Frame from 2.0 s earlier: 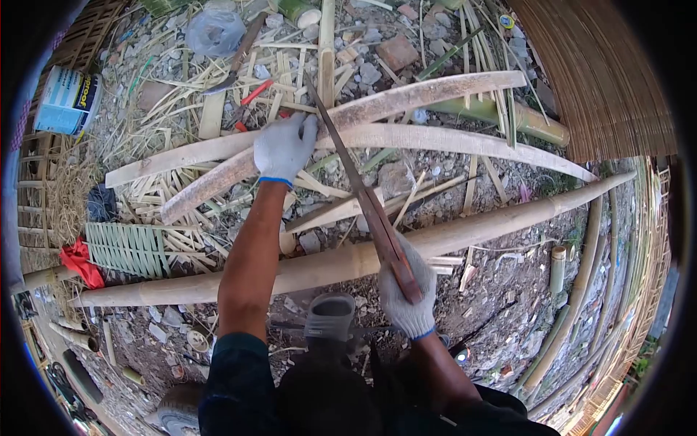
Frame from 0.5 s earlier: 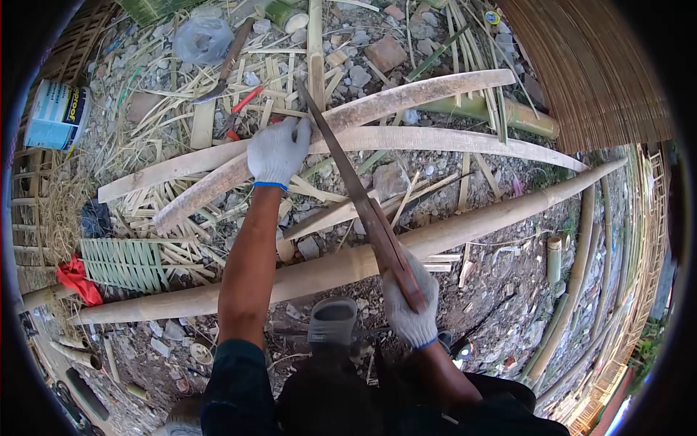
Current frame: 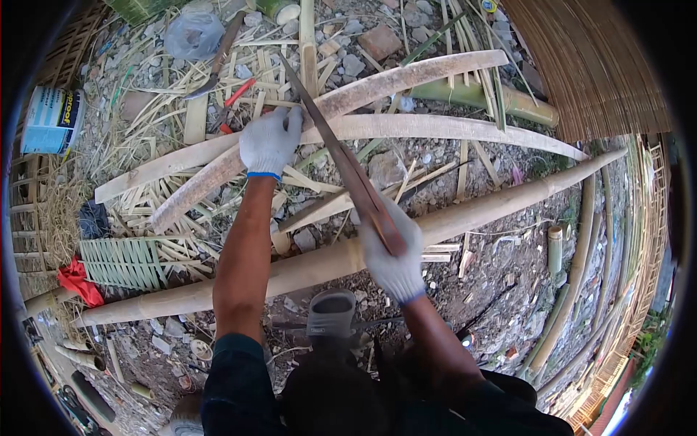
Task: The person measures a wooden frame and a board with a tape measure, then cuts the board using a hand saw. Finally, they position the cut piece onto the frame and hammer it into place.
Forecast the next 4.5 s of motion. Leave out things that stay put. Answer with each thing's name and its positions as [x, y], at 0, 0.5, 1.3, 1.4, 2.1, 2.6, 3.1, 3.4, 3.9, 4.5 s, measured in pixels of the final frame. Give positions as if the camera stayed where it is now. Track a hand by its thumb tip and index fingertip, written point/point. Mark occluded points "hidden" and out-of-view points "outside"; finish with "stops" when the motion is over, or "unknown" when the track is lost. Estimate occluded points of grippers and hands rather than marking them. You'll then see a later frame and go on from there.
hand saw with reddish wooden handle: [342, 161] [313, 107] [330, 142] [357, 192] [346, 184] [319, 157] [299, 117] [297, 111] [324, 166] [303, 120]
left hand: [298, 109]/[286, 121] [296, 107]/[285, 118] [293, 103]/[282, 116] [292, 106]/[282, 118] [294, 104]/[282, 116] [297, 110]/[284, 120] [294, 105]/[280, 115] [296, 108]/[283, 118] [296, 95]/[283, 109] [292, 102]/[280, 116]
right hand: [368, 223]/[368, 189] [338, 159]/[341, 136] [357, 204]/[360, 170] [378, 244]/[381, 206] [371, 234]/[372, 196] [353, 215]/[363, 172] [329, 163]/[335, 139] [324, 152]/[329, 121] [357, 204]/[365, 168] [335, 173]/[343, 143]

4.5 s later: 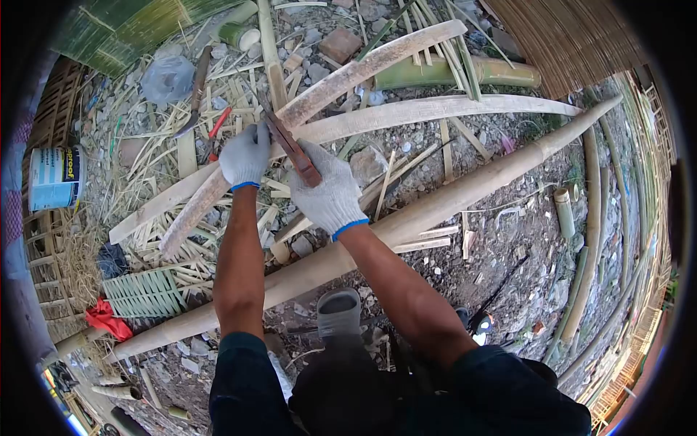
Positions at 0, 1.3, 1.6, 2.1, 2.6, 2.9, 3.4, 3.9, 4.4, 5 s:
hand saw with reddish wooden handle: [281, 135] [307, 170] [329, 197] [415, 121] [421, 128] [422, 136] stops
short wooden beam piece: [211, 192] [213, 193] [214, 193] [210, 196] [278, 176] [386, 207] [403, 204] [470, 198] [486, 172] hidden
left hand: [262, 123]/[256, 137] [263, 124]/[258, 140] [259, 122]/[254, 137] [270, 161]/[252, 129] [319, 170]/[272, 94] [407, 225]/[349, 99] [418, 189]/[312, 104] [494, 200]/[489, 184] [511, 197]/[467, 107] unknown
right hand: [303, 180]/[306, 151] [341, 222]/[343, 186] [370, 250]/[369, 219] [468, 208]/[473, 166] [467, 237]/[477, 195] [504, 245]/[516, 211] [497, 309]/[506, 302] [477, 315]/[494, 303] [539, 306]/[534, 305] unknown

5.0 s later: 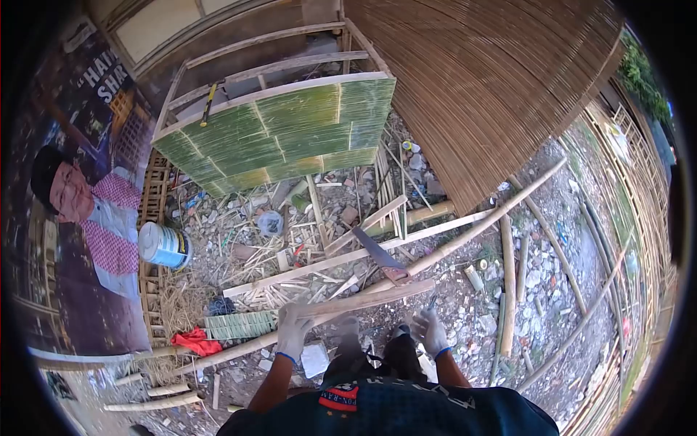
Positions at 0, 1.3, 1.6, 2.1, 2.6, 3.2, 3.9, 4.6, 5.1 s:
short wooden beam piece: [365, 300] [360, 128] [276, 84] [258, 50] [261, 49] [260, 51] [268, 51] [274, 48] [275, 49]
claw hammer with yellow and black handle: [209, 104] [209, 104] [209, 104] [209, 104] [209, 104] [209, 104] [211, 100] [224, 86] [237, 71]
left hand: [292, 307]/[293, 302] [362, 201]/[363, 207] [279, 131]/[281, 138] [243, 79]/[241, 85] [260, 90]/[256, 93] [258, 87]/[256, 91] [218, 92]/[207, 95] [228, 76]/[228, 81] [243, 60]/[243, 66]
right hand: [433, 308]/[419, 312] [353, 141]/[355, 135] [273, 98]/[276, 103] [258, 52]/[257, 60] [259, 49]/[259, 57] [258, 52]/[256, 58] [267, 55]/[272, 59] [276, 51]/[278, 57] [276, 51]/[279, 58]

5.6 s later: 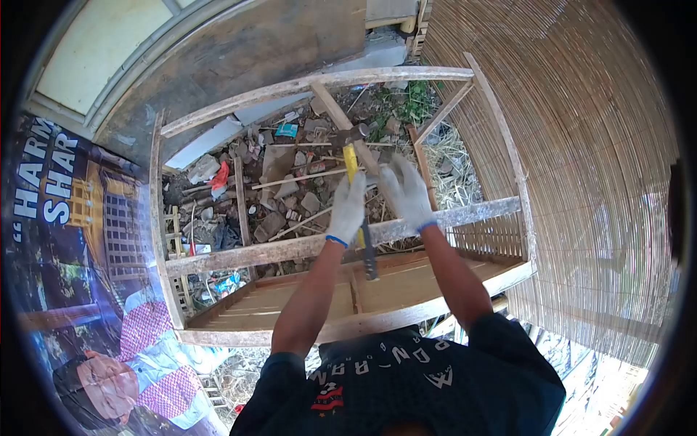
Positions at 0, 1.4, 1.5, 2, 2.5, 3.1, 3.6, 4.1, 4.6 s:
short wooden beam piece: [354, 140] [355, 152] [355, 152] [356, 151] [355, 152] [349, 153] [347, 154] stops
claw hammer with yellow and black handle: [358, 202] [450, 235] [460, 230] [462, 235] [460, 245] [427, 254] [438, 246] [459, 239] [465, 231]
left hand: [359, 172]/[368, 176] [384, 187]/[378, 192] [383, 186]/[378, 192] [383, 181]/[381, 189] [380, 181]/[378, 188] [379, 183]/[372, 189] [376, 182]/[368, 189] [373, 182]/[366, 189] [374, 182]/[360, 187]
right hand: [386, 172]/[395, 154] [453, 224]/[443, 242] [465, 217]/[453, 234] [469, 219]/[448, 226] [472, 231]/[454, 244] [432, 242]/[422, 261] [444, 229]/[437, 243] [468, 221]/[458, 234] [479, 215]/[465, 227]

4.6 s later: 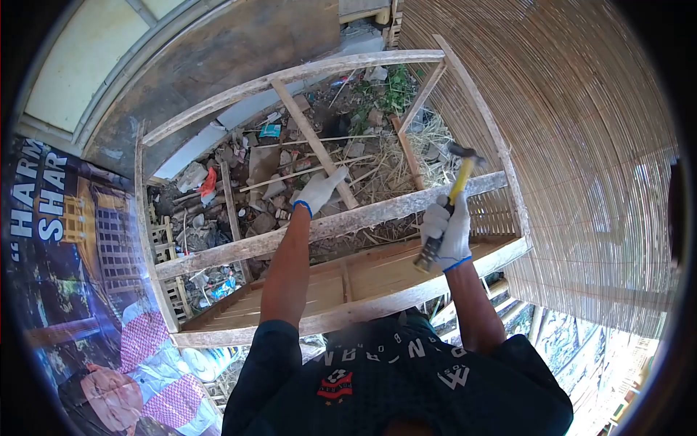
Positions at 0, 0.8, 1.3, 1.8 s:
claw hammer with yellow and black handle: [448, 207] [407, 228] [411, 225] [394, 242]
left hand: [349, 166]/[338, 175] [339, 172]/[330, 183] stops
right hand: [461, 190]/[446, 203] [415, 206]/[409, 223] [414, 208]/[405, 226] [398, 228]/[387, 252]

